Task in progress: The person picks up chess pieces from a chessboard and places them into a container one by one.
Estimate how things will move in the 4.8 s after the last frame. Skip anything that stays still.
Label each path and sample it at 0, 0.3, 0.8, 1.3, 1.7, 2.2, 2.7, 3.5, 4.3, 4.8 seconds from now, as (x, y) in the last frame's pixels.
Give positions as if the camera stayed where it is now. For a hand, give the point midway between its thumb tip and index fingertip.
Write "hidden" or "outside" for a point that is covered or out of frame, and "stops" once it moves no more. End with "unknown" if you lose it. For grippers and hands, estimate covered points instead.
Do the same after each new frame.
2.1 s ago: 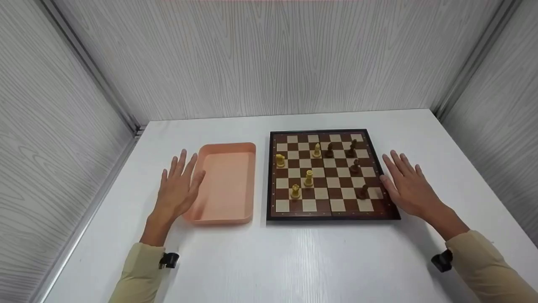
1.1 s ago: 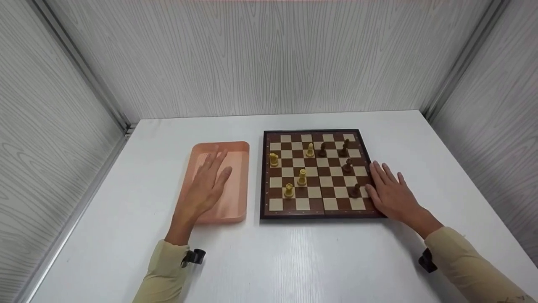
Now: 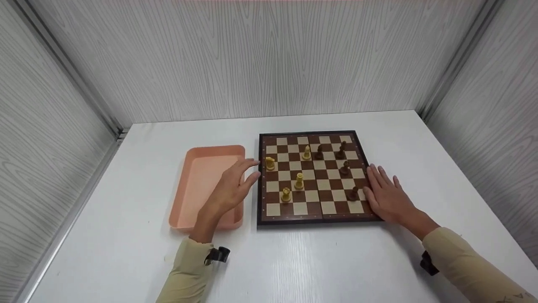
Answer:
yellow chess rook: (286, 195) (286, 195) (286, 195) (286, 195) (286, 195) (286, 195) (287, 195) (286, 186) (259, 171) (226, 163)
left hand: (255, 163) (261, 162) (269, 158) (280, 176) (285, 187) (285, 190) (286, 190) (286, 182) (257, 165) (225, 158)

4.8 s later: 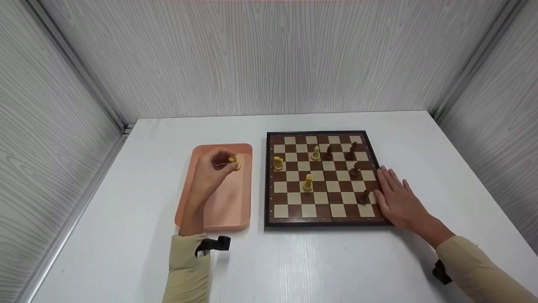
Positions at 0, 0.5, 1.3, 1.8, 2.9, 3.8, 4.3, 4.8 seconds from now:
yellow chess rook: (235, 162) (222, 166) (228, 164) stops
left hand: (233, 156) (221, 160) (219, 162) (226, 160) (249, 162) (287, 158) (283, 157) (282, 158)

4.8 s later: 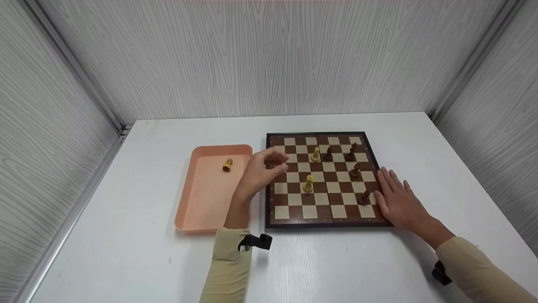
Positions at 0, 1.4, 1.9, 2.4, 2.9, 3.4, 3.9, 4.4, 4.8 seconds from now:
yellow chess queen: (308, 183) (308, 183) (308, 183) (309, 184) (309, 183) (311, 179) (305, 170) (295, 162) (287, 160)
left hand: (283, 159) (304, 172) (308, 174) (310, 176) (309, 176) (310, 172) (305, 162) (296, 156) (286, 152)

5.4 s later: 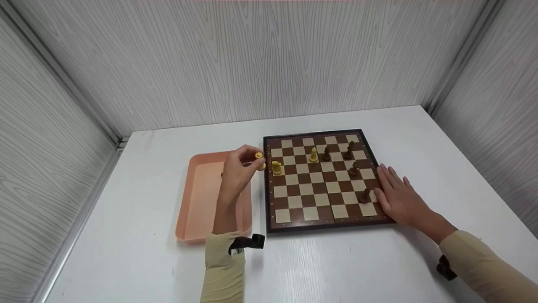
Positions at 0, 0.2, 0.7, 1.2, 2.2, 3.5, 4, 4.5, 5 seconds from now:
yellow chess queen: (261, 161) (253, 160) (238, 163) (242, 178) stops
left hand: (260, 153) (253, 152) (237, 155) (230, 156) (254, 156) (271, 158) (274, 159) stops

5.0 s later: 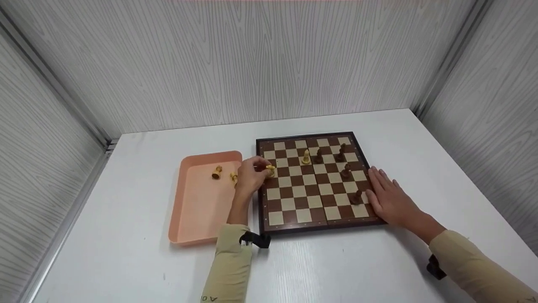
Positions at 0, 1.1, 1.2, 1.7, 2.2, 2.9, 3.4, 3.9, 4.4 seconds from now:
yellow chess knight: (271, 171) (271, 163) (270, 162) (258, 159) (241, 160) (221, 166) (229, 173) stops
left hand: (266, 164) (267, 155) (265, 154) (253, 152) (237, 154) (217, 160) (214, 158) (245, 155) (279, 149)

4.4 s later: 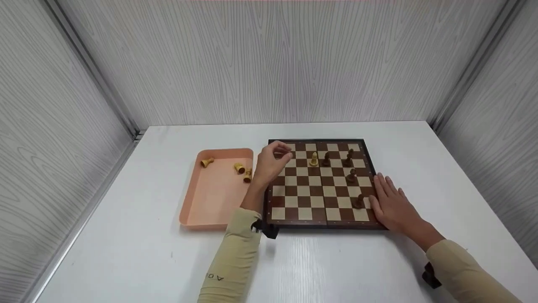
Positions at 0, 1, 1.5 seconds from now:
left hand: (287, 148) (309, 149) (311, 151)

